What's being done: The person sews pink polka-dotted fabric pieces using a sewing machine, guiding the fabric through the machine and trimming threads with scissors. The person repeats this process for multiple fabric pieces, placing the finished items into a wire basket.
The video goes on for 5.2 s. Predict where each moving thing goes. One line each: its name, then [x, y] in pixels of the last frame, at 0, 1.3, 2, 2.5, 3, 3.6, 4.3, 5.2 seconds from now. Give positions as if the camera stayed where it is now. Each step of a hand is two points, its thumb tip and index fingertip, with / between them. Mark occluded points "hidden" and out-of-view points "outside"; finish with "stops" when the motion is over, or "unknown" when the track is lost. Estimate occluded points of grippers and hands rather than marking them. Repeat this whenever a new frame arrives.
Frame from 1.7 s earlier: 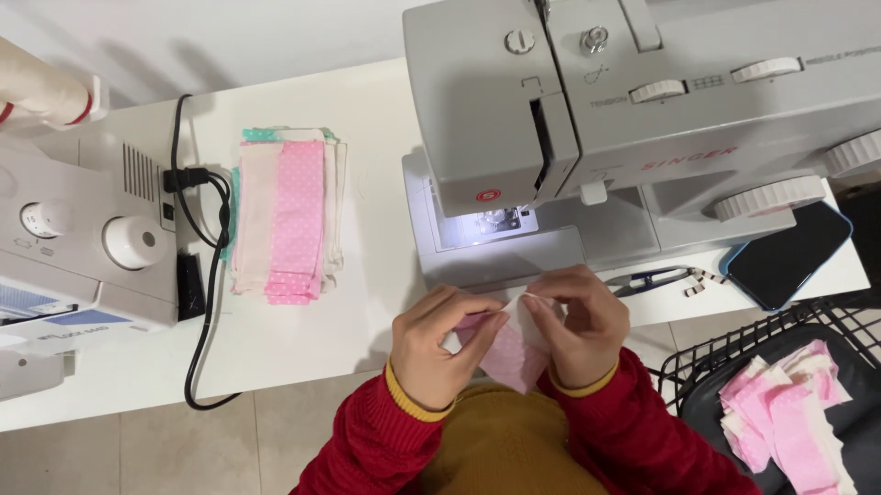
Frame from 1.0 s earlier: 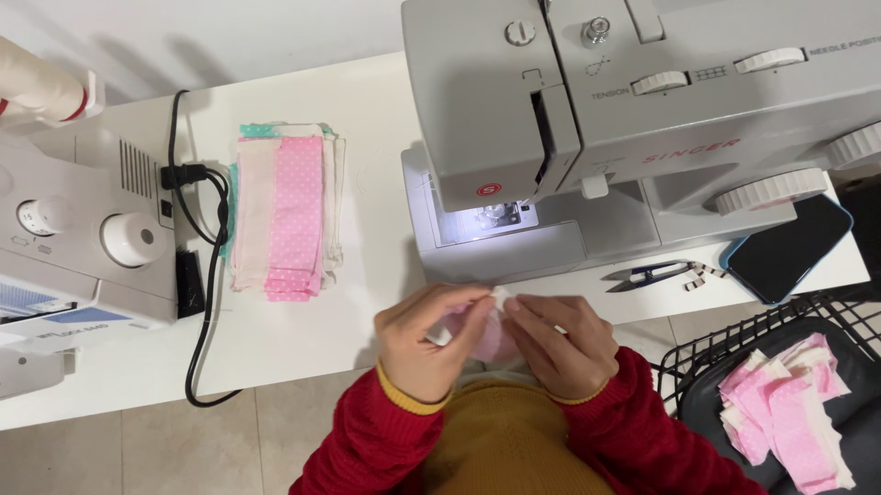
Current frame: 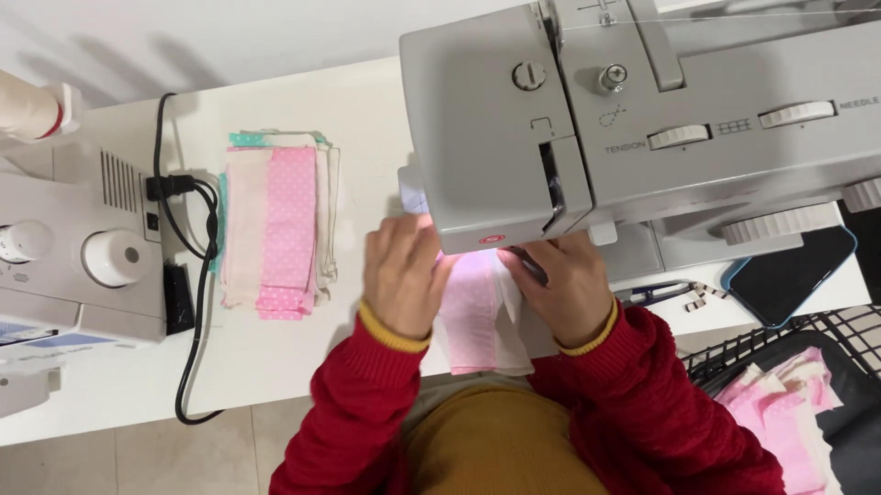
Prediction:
pink polka-dot fabric piece with white edge: [475, 296] [475, 273] [479, 276] [474, 281] [464, 286] [464, 293] [462, 298] [478, 303]
left hand: [453, 254]/[448, 232] [494, 283]/[494, 239] [494, 282]/[487, 239] [468, 313]/[463, 268] [495, 398]/[493, 360] [509, 375]/[499, 354] [493, 377]/[487, 360] [442, 346]/[439, 332]
right hand: [507, 258]/[513, 245] [549, 187]/[540, 169] [545, 186]/[541, 167] [546, 264]/[546, 244] [516, 368]/[523, 355] [522, 384]/[534, 376] [515, 384]/[513, 380] [546, 404]/[531, 389]

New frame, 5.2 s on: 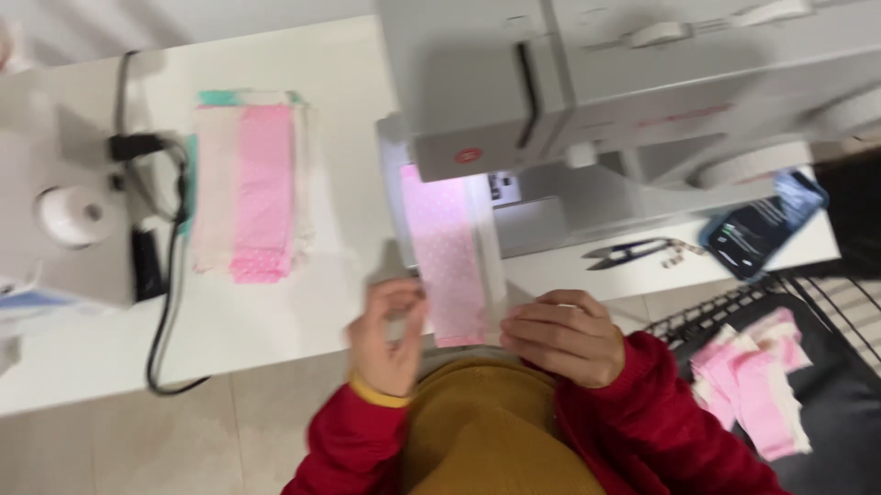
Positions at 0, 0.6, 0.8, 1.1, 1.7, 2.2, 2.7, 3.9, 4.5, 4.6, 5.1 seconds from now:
pink polka-dot fabric piece with white edge: [452, 254] [484, 284] [492, 286] [494, 288] [495, 286] [488, 282] [454, 284] [451, 275] [436, 244] [435, 255] [432, 256]
left hand: [419, 303]/[415, 290] [458, 267]/[473, 232] [458, 268]/[471, 238] [458, 269]/[474, 240] [460, 269]/[474, 239] [456, 268]/[469, 237] [439, 265]/[443, 230] [471, 250]/[456, 205] [470, 315]/[477, 277] [481, 349]/[494, 308] [480, 334]/[488, 316]
right hand: [522, 345]/[506, 331] [540, 352]/[531, 345] [546, 354]/[538, 348] [547, 360]/[539, 352] [546, 358]/[537, 351] [543, 355]/[535, 349] [522, 365]/[507, 346] [507, 353]/[500, 340] [507, 351]/[499, 334] [505, 353]/[498, 334] [574, 211]/[560, 190]

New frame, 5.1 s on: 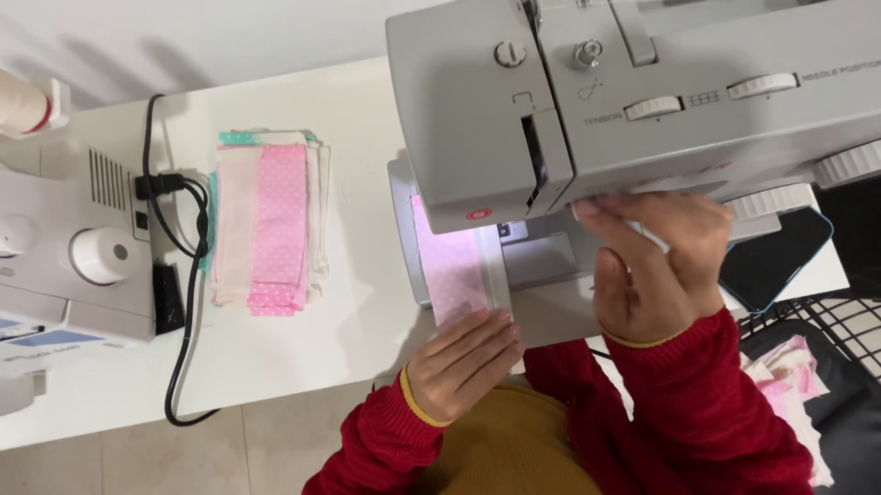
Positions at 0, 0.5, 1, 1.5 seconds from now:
left hand: [505, 355]/[514, 338] [507, 361]/[514, 346] [511, 372]/[515, 360] [510, 370]/[515, 358]
right hand: [610, 243]/[598, 222] [594, 247]/[578, 223] [593, 241]/[576, 223] [602, 238]/[580, 218]

